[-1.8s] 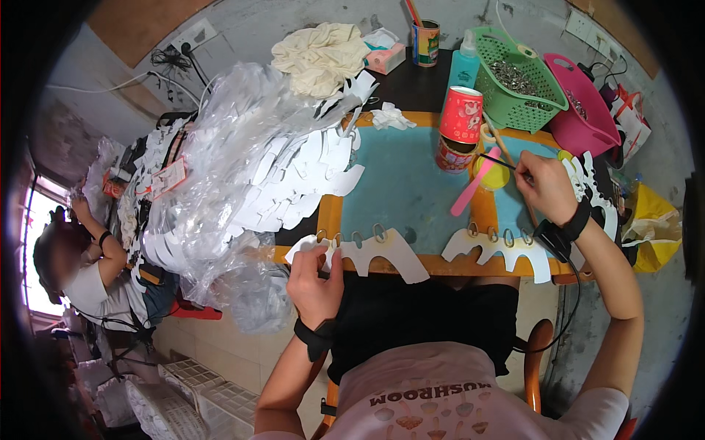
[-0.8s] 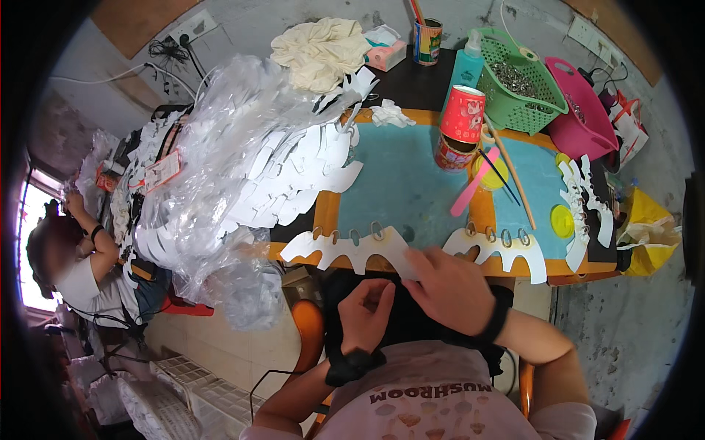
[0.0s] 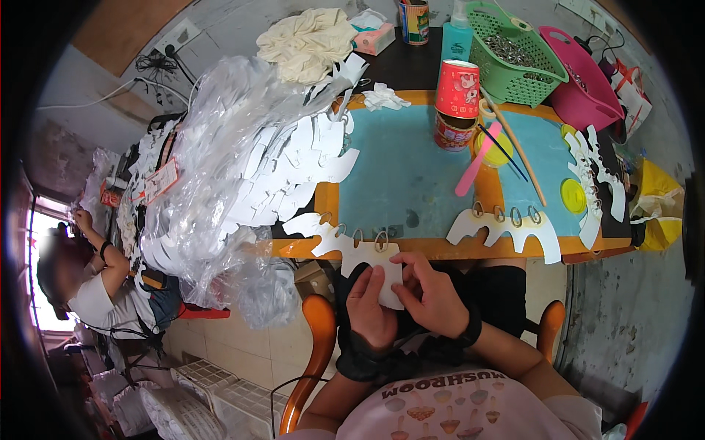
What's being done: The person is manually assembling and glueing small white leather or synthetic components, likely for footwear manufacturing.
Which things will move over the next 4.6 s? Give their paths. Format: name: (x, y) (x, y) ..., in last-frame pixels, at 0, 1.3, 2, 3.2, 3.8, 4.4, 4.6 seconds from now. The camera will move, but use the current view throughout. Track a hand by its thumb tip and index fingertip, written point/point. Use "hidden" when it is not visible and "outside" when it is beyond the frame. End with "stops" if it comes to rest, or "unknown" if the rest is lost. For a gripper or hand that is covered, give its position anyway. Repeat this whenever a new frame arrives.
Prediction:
white scalloped leather piece with metal rings: (352, 252) (345, 243) stops
left hand: (374, 271)/(379, 264) (370, 271)/(358, 267) (372, 245)/(370, 218) (370, 268)/(374, 244) (371, 270)/(374, 247) (376, 253)/(372, 235) (375, 247)/(369, 230)
right hand: (395, 288)/(395, 260) (384, 237)/(384, 232) (392, 250)/(384, 234) (383, 242)/(390, 238) (379, 238)/(386, 232) (394, 251)/(392, 240) (398, 255)/(392, 238)

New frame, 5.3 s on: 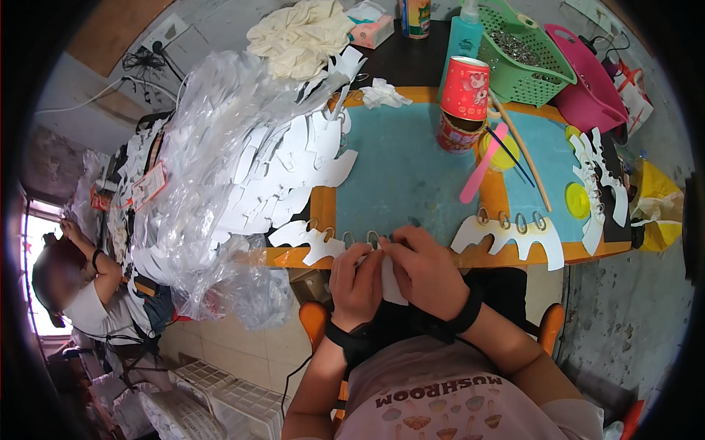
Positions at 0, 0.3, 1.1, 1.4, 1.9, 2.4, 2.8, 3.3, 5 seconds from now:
left hand: (372, 258)/(375, 252) (374, 266)/(376, 261) (381, 254)/(378, 248) (378, 254)/(374, 248) (378, 267)/(375, 258) (378, 276)/(379, 254) (376, 278)/(378, 254) (376, 276)/(384, 261) (362, 275)/(377, 258)
right hand: (396, 263)/(385, 242) (389, 254)/(394, 250) (393, 265)/(391, 254) (396, 273)/(392, 260) (393, 258)/(394, 254) (395, 258)/(400, 253) (399, 255)/(401, 238) (402, 255)/(397, 230) (408, 276)/(397, 257)

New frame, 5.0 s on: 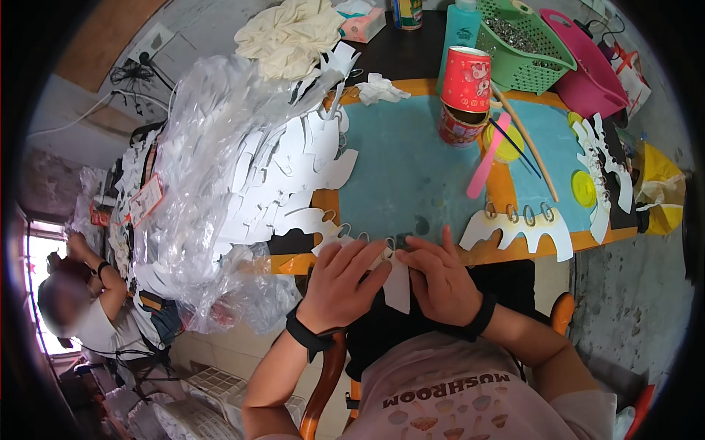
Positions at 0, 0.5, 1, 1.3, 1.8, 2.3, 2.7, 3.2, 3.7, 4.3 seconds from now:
left hand: (371, 277)/(385, 259) (376, 276)/(392, 267) (378, 296)/(382, 292) (383, 293)/(382, 279) (382, 262)/(376, 265) (373, 258)/(360, 262) (373, 257)/(356, 248) (378, 284)/(377, 258) (371, 291)/(379, 265) (376, 301)/(380, 267)
right hand: (417, 275)/(404, 257) (416, 276)/(405, 256) (414, 285)/(394, 265) (414, 288)/(392, 268) (409, 290)/(395, 270) (404, 286)/(389, 259) (405, 287)/(388, 260) (411, 291)/(394, 267) (411, 286)/(401, 265) (406, 289)/(394, 270)

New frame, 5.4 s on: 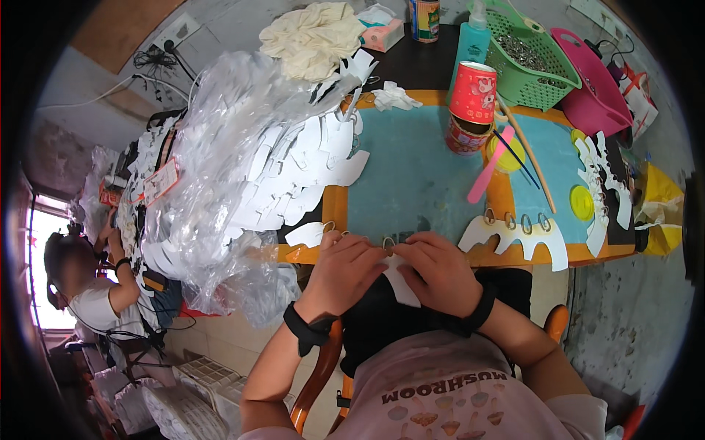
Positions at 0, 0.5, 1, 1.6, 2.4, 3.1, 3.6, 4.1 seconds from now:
left hand: (378, 268)/(384, 254) (380, 272)/(384, 257) (376, 260)/(380, 255) (364, 283)/(378, 266) (378, 295)/(388, 268) (386, 294)/(398, 265) (385, 306)/(394, 268) (383, 285)/(371, 241)
right hand: (407, 270)/(398, 251) (400, 269)/(397, 260) (404, 267)/(397, 255) (412, 287)/(403, 268) (407, 286)/(403, 265) (416, 279)/(414, 267) (401, 288)/(406, 248) (397, 276)/(406, 226)

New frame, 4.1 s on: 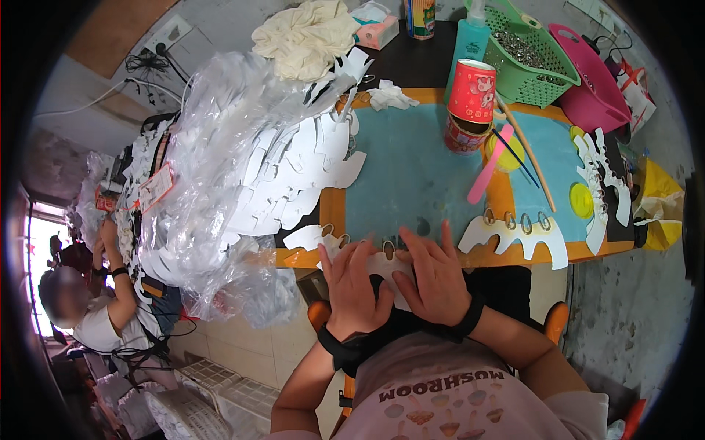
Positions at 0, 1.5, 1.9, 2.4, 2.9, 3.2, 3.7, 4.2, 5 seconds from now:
white scalloped leather piece with metal rings: (358, 256) (359, 259) (355, 263) (351, 259) (375, 242) stops
thin dark blue glue brush: (517, 158) (517, 158) (517, 158) (517, 158) (511, 148) (542, 120) (467, 274) (431, 287) (426, 280)
left hand: (383, 286)/(370, 243) (357, 260)/(361, 269) (349, 268)/(360, 273) (336, 272)/(345, 267) (391, 271)/(403, 277) (389, 283)/(398, 283) (369, 256)/(366, 247) (368, 246)/(372, 243) (370, 246)/(371, 243)
right hand: (396, 278)/(405, 228) (404, 277)/(394, 244) (396, 282)/(387, 247) (436, 285)/(434, 265) (537, 175)/(528, 170) (560, 153)/(552, 135) (500, 291)/(501, 279) (452, 308)/(452, 298) (431, 293)/(434, 280)

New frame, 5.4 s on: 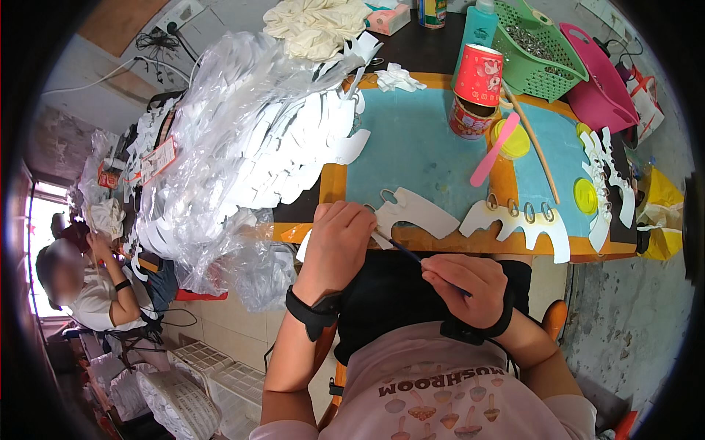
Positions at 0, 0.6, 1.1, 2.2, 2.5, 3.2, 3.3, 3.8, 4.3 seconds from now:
thin dark blue glue brush: (422, 262) (547, 172) (513, 121) (432, 245) (427, 248) (440, 246) (470, 245) (560, 148) (520, 142)
right hand: (427, 276)/(431, 262) (557, 183)/(555, 176) (507, 116)/(511, 116) (440, 254)/(439, 245) (433, 256)/(434, 247) (448, 254)/(446, 248) (474, 250)/(472, 246) (568, 169)/(563, 155) (551, 169)/(528, 144)

